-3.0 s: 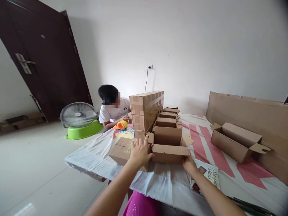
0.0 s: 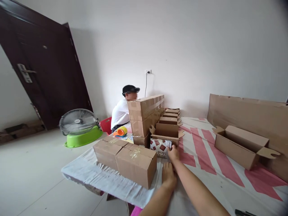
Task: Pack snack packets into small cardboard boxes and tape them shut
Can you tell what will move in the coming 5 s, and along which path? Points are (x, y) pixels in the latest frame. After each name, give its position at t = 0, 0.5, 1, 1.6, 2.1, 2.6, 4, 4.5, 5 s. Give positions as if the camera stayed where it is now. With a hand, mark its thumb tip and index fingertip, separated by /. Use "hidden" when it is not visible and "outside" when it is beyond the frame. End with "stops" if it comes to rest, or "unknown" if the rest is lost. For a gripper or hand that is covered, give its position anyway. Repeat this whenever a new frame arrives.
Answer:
small cardboard box with a tape patch: (136, 164) (134, 166) (180, 180) (204, 189) (195, 187) (194, 186) (198, 180) (198, 181) (191, 177)
right hand: (168, 147)/(170, 148) (145, 178)/(153, 151) (195, 190)/(192, 166) (235, 210)/(229, 181) (229, 208)/(224, 181) (223, 204)/(221, 177) outside outside (214, 214)/(220, 192)

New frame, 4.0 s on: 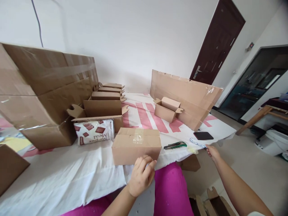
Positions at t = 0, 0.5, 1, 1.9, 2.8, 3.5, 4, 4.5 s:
green and black utility knife: (176, 145) (176, 145) (176, 145) (176, 145) (176, 145) (152, 127) (117, 138) (142, 134)
right hand: (205, 140)/(204, 143) (204, 138)/(204, 140) (151, 161)/(155, 144) (156, 157)/(155, 153) (160, 133)/(158, 132) (153, 130)/(151, 124) (126, 137)/(122, 136) (148, 134)/(143, 133)

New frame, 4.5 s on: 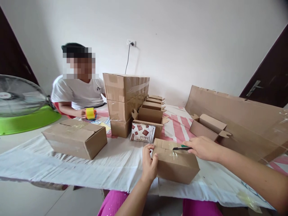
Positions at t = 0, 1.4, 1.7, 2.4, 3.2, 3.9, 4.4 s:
green and black utility knife: (184, 148) (216, 154) (210, 175) hidden hidden hidden hidden
left hand: (154, 153)/(154, 148) (156, 152)/(155, 148) (159, 153)/(159, 148) (159, 153)/(160, 145) (160, 153)/(161, 145) stops
right hand: (189, 150)/(184, 148) (217, 159)/(213, 158) (210, 176)/(205, 172) (173, 140)/(171, 143) (174, 140)/(172, 144) (200, 147)/(197, 152) (185, 157)/(182, 154)

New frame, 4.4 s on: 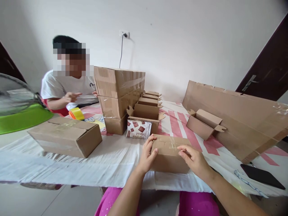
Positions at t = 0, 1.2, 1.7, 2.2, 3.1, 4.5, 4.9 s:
small cardboard box with a tape patch: (170, 154) (185, 161) (184, 162) (176, 159) (178, 157) (147, 142) (158, 145)
yellow snack box: hidden (175, 153) (175, 153) (175, 153) (175, 153) (191, 145) (186, 153)
left hand: (157, 148)/(159, 142) (162, 163)/(168, 159) (165, 162)/(164, 161) (160, 162)/(149, 143) (165, 168)/(158, 153) (122, 146)/(118, 139) (131, 154)/(131, 146)

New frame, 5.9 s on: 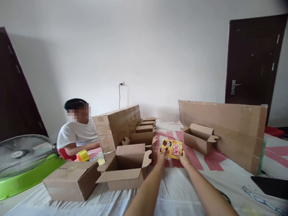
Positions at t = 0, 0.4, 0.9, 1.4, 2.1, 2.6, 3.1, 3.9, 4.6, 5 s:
small cardboard box with a tape patch: (126, 169) (126, 169) (126, 169) (126, 169) (131, 158) (136, 155) (138, 146) (141, 144) stops
heavily taped small cardboard box: hidden hidden (49, 175) (49, 175) (49, 175) (49, 175) (49, 175) (49, 175) (51, 182) (72, 177)
yellow snack box: (172, 149) (170, 176) (120, 202) (130, 179) (138, 174) (139, 170) (138, 158) (137, 157) stops
right hand: (177, 152)/(178, 149) (177, 180)/(176, 170) (138, 208)/(137, 192) (149, 186)/(148, 185) (153, 180)/(156, 175) (145, 175)/(157, 160) (144, 161)/(155, 151) (148, 169)/(153, 158) (150, 189)/(153, 177) (150, 188)/(152, 178)

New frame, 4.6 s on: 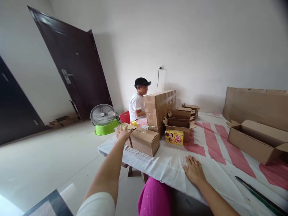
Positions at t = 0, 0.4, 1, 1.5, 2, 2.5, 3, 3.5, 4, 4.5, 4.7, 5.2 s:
small cardboard box with taped top and side: (145, 141) (145, 141) (169, 144) (202, 147) (187, 144) (181, 143) (174, 142) (178, 143) (189, 145) (189, 145) (187, 143) (175, 136)
heavily taped small cardboard box: (125, 133) (133, 134) (153, 142) stops
green and black utility knife: (259, 196) (259, 196) (259, 196) (259, 196) (265, 201) (266, 204) (210, 157) (204, 155) (232, 165) (268, 195) (264, 199) hidden
left hand: (133, 129)/(130, 126) (140, 135)/(139, 135) (172, 148)/(167, 143) (183, 153)/(183, 153) (184, 155)/(184, 153) (184, 157)/(183, 154) (183, 158)/(182, 151) (183, 157)/(184, 152) (183, 154)/(188, 153) (187, 159)/(187, 153) (190, 164)/(192, 164) (181, 169)/(192, 169)

